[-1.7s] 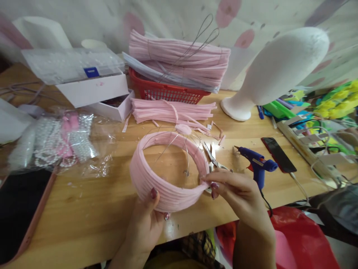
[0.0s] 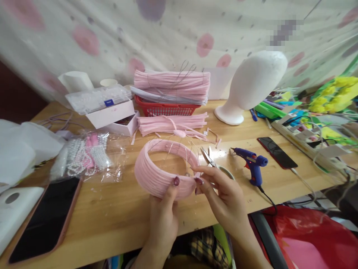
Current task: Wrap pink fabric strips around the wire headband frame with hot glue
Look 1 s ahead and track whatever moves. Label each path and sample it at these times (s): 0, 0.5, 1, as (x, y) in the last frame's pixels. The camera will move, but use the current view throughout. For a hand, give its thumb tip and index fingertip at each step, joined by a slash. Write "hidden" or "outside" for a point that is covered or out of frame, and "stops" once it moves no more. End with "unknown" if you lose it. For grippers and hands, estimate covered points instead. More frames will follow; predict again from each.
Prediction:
left hand: (176, 175)/(171, 163) (173, 175)/(170, 167) (158, 171)/(157, 164)
right hand: (199, 178)/(191, 169) (192, 181)/(187, 180) (217, 174)/(220, 178)

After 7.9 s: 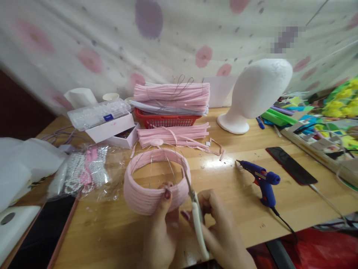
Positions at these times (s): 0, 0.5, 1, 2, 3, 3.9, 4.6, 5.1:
pink wrapped wire headband frame: (157, 182) (158, 180) (159, 178) (161, 177) hidden (163, 187) stops
white-handled scissors: (195, 207) (214, 179) (213, 176) stops
left hand: (169, 189)/(167, 180) (169, 188)/(157, 172) (179, 192)/(173, 186) (174, 195)/(170, 181) unknown
right hand: (190, 208)/(197, 211) (215, 187)/(212, 187) (175, 196)/(165, 193) (191, 189)/(171, 187) (208, 194)/(197, 180) (182, 204)/(174, 199) (199, 189)/(187, 177) (191, 185)/(188, 184)

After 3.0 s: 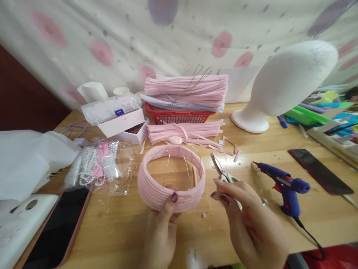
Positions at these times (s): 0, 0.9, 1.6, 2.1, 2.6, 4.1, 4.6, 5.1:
right hand: (224, 199)/(214, 184) (195, 206)/(185, 200) (213, 191)/(200, 178) (204, 186)/(199, 185) (207, 194)/(202, 202) outside/(275, 264) unknown

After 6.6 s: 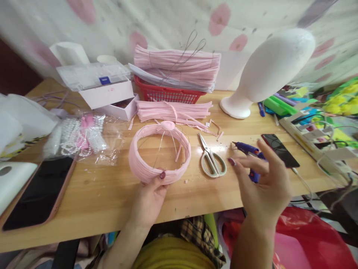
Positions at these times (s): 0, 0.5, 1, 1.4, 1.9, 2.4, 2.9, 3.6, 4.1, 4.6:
blue hot glue gun: (251, 154) (251, 154) (251, 154) (251, 154) (251, 154) (251, 154) (251, 154) (230, 200) (218, 197) (215, 197)
left hand: (165, 173)/(160, 169) (168, 173)/(166, 170) (169, 174)/(166, 172) (167, 171)/(162, 170) (165, 172)/(170, 176) (163, 171)/(159, 160) (163, 171)/(157, 166) (165, 172)/(161, 168) (167, 172)/(163, 168) (167, 171)/(166, 167)
right hand: (234, 163)/(254, 143) (178, 180)/(173, 174) (179, 180)/(176, 179) (192, 179)/(199, 195) (168, 182)/(171, 188) (229, 168)/(228, 169) unknown

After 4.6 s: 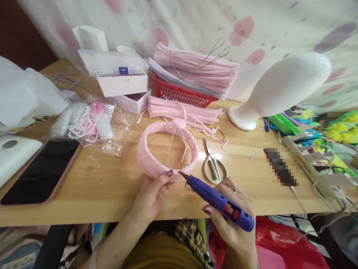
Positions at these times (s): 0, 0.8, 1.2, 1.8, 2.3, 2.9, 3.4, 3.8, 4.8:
blue hot glue gun: (220, 203) (222, 204) (221, 204) (221, 205) (221, 204) (221, 204) (242, 198) (254, 173) (267, 184)
left hand: (174, 170)/(172, 166) (172, 171)/(171, 165) (173, 171)/(171, 166) (173, 171)/(171, 166) (173, 171)/(169, 158) (172, 171)/(170, 159) (173, 171)/(169, 157) (172, 170)/(161, 152) (173, 169)/(167, 154)
right hand: (201, 204)/(209, 206) (202, 203)/(212, 207) (201, 203)/(214, 211) (201, 201)/(213, 209) (201, 201)/(212, 206) (201, 200)/(210, 205) (223, 194)/(228, 199) (250, 171)/(246, 174) (203, 187)/(199, 185)

